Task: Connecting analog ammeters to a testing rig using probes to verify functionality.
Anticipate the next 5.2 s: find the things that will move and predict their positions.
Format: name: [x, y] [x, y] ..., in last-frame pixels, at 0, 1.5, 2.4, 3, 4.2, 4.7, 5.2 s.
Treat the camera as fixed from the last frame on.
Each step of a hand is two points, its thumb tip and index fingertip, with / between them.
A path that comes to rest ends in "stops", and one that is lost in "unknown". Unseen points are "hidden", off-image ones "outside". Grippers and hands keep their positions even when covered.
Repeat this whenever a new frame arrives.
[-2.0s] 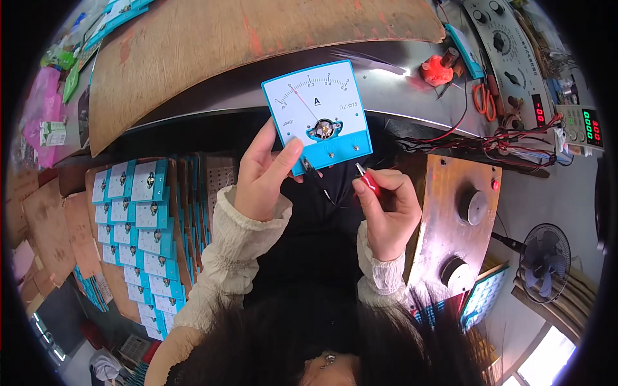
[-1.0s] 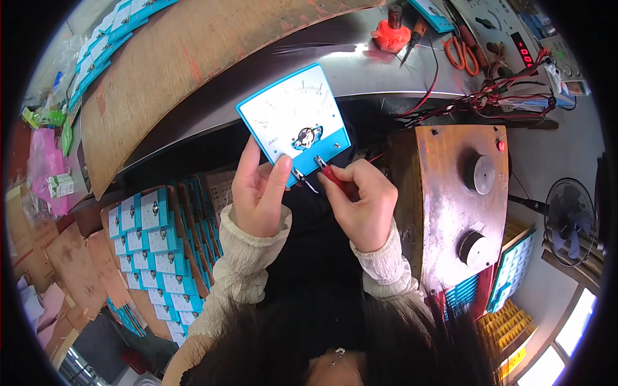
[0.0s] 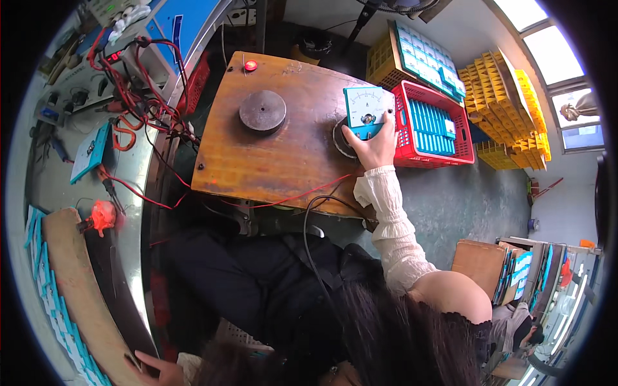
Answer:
blue and white analog ammeter: [370, 112] [367, 109] [170, 314] [173, 312] [174, 298] [163, 305] outside
red alligator clip probe: hidden hidden [214, 306] [211, 307] [211, 299] [221, 297] [200, 252]
black alligator clip probe: hidden hidden [208, 337] [212, 334] [209, 321] [218, 303] hidden
left hand: [136, 355]/[122, 360] [146, 368]/[132, 371] [189, 335]/[167, 324] [192, 334]/[172, 321] [190, 322]/[173, 307] [188, 325]/[182, 321] outside
right hand: [345, 130]/[388, 112] [343, 128]/[385, 108] [221, 320]/[211, 297] [219, 312]/[210, 304] [218, 301]/[206, 294] [222, 302]/[211, 294] [206, 265]/[197, 256]

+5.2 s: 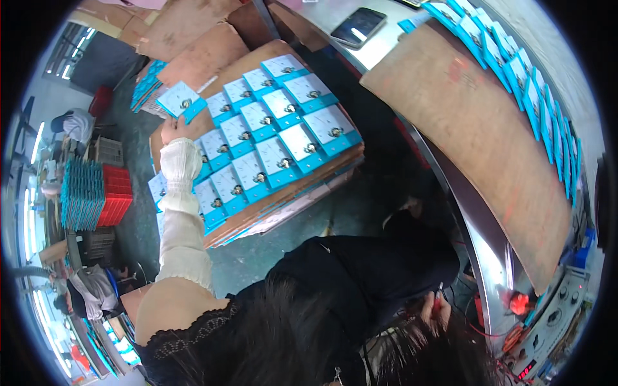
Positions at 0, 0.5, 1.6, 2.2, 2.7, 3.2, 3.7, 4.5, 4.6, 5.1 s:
blue and white analog ammeter: [182, 102] hidden hidden [218, 126] stops
blue and white analog ammeter: hidden hidden [423, 24] [499, 145] [468, 117] [480, 262] [475, 274] [469, 281] [471, 293] outside
blue and white analog ammeter: hidden hidden [459, 45] [520, 164] stops
blue and white analog ammeter: hidden hidden [492, 72] [537, 204] stops
red alligator clip probe: [437, 302] hidden [419, 319] [418, 322] [430, 318] [428, 314] [438, 320] [435, 306] [441, 317] [396, 376]
black alligator clip probe: hidden hidden hidden [422, 309] [435, 306] [435, 294] [433, 293] [428, 292] [429, 301] hidden
left hand: [181, 113]/[176, 105] [208, 138]/[208, 143] [450, 52]/[479, 63] [504, 122]/[499, 78] [435, 117]/[430, 110] [456, 263]/[466, 240] [453, 273]/[461, 253] [442, 278]/[454, 255] [441, 290]/[456, 269] [426, 313]/[442, 304]
right hand: [428, 293]/[437, 291] [431, 297]/[436, 296] [416, 314]/[421, 317] [418, 317]/[424, 319] [430, 307]/[435, 311] [425, 297]/[440, 301] [429, 315]/[446, 318] [427, 300]/[468, 312] [422, 297]/[474, 318] outside

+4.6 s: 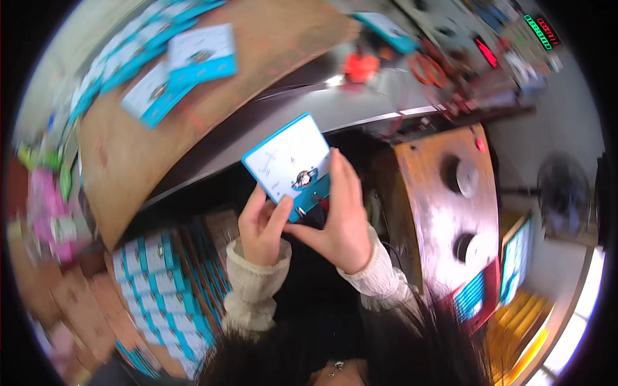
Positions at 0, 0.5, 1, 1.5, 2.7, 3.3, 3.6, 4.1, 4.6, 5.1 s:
blue and white analog ammeter: [292, 166] [481, 239] [481, 240] [478, 232] [489, 240] [320, 154] [254, 166] [255, 165] [269, 161] [285, 164]
red alligator clip probe: [323, 204] [424, 236] [465, 250] hidden hidden [318, 201] [294, 205] [300, 203] [308, 202] [319, 208]
black alligator clip probe: [302, 214] hidden hidden hidden hidden hidden [262, 222] [268, 222] [279, 220] [288, 222]
left hand: [287, 201]/[276, 171] [330, 208]/[332, 178] [317, 182]/[316, 156] [275, 154]/[265, 147] [246, 192]/[233, 179] [298, 188]/[289, 162] [247, 197]/[238, 167] [250, 196]/[239, 170] [261, 191]/[252, 167] [275, 192]/[265, 166]
right hand: [293, 223]/[341, 152] [464, 235]/[486, 254] [463, 233]/[486, 253] [463, 229]/[486, 251] [472, 234]/[492, 249] [298, 209]/[356, 147] [297, 218]/[298, 203] [302, 213]/[304, 198] [312, 211]/[315, 195] [322, 219]/[325, 202]

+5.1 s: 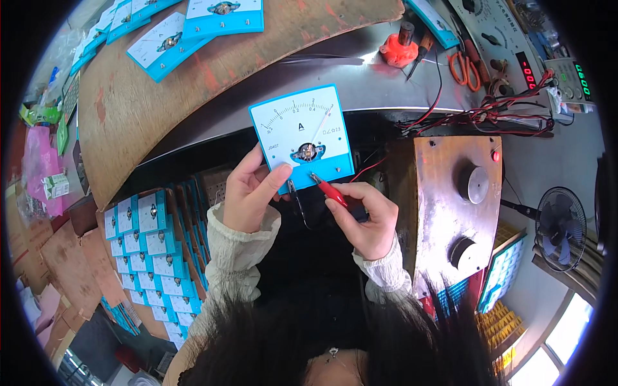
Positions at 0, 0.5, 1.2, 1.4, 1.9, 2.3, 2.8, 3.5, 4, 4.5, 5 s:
blue and white analog ammeter: [302, 138] [294, 137] [119, 306] [146, 317] [144, 314] [141, 311] [141, 311] [141, 311] [141, 311] hidden hidden
blue and white analog ammeter: [165, 46] [165, 46] [165, 46] [165, 46] [165, 46] [171, 45] [242, 103] [256, 129] [261, 127] [433, 180] [476, 252]
red alligator clip probe: [330, 191] [324, 187] [358, 154] [372, 141] [346, 168] [339, 193] [356, 200] [329, 178] [307, 175] hidden hidden
black alligator clip probe: [295, 200] [290, 198] [313, 177] [318, 172] [330, 161] [324, 185] [337, 180] [279, 182] [283, 186] hidden hidden
left hand: [286, 167]/[279, 136] [277, 169]/[268, 132] [133, 309]/[129, 309] [152, 320]/[148, 322] [111, 268]/[101, 272] [164, 52]/[174, 61] [236, 139]/[233, 108] [251, 158]/[246, 127] [255, 162]/[248, 128] [347, 215]/[353, 164] [347, 183]/[354, 146]
right hand: [331, 203]/[338, 186] [322, 194]/[331, 180] [343, 163]/[345, 152] [355, 147]/[357, 139] [328, 168]/[333, 156] [328, 190]/[332, 181] [330, 189]/[342, 180] [323, 186]/[335, 176] [300, 184]/[315, 167] [392, 202]/[448, 188] [462, 238]/[478, 265]

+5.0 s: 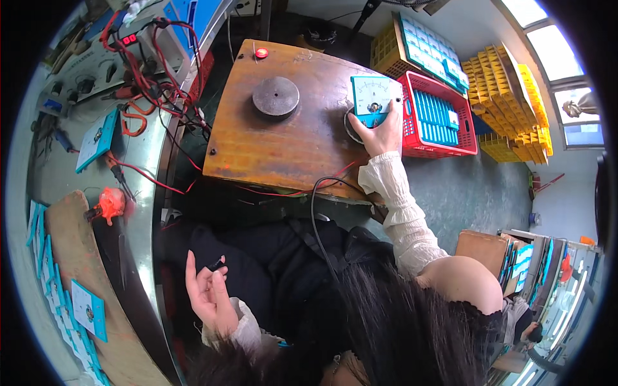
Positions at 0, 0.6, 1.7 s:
blue and white analog ammeter: [376, 101] [377, 101] [170, 255]
left hand: [216, 273]/[190, 253] [237, 271]/[214, 250] [214, 276]/[193, 274]
right hand: [351, 117]/[395, 102] [352, 117]/[397, 100] [209, 201]/[174, 261]

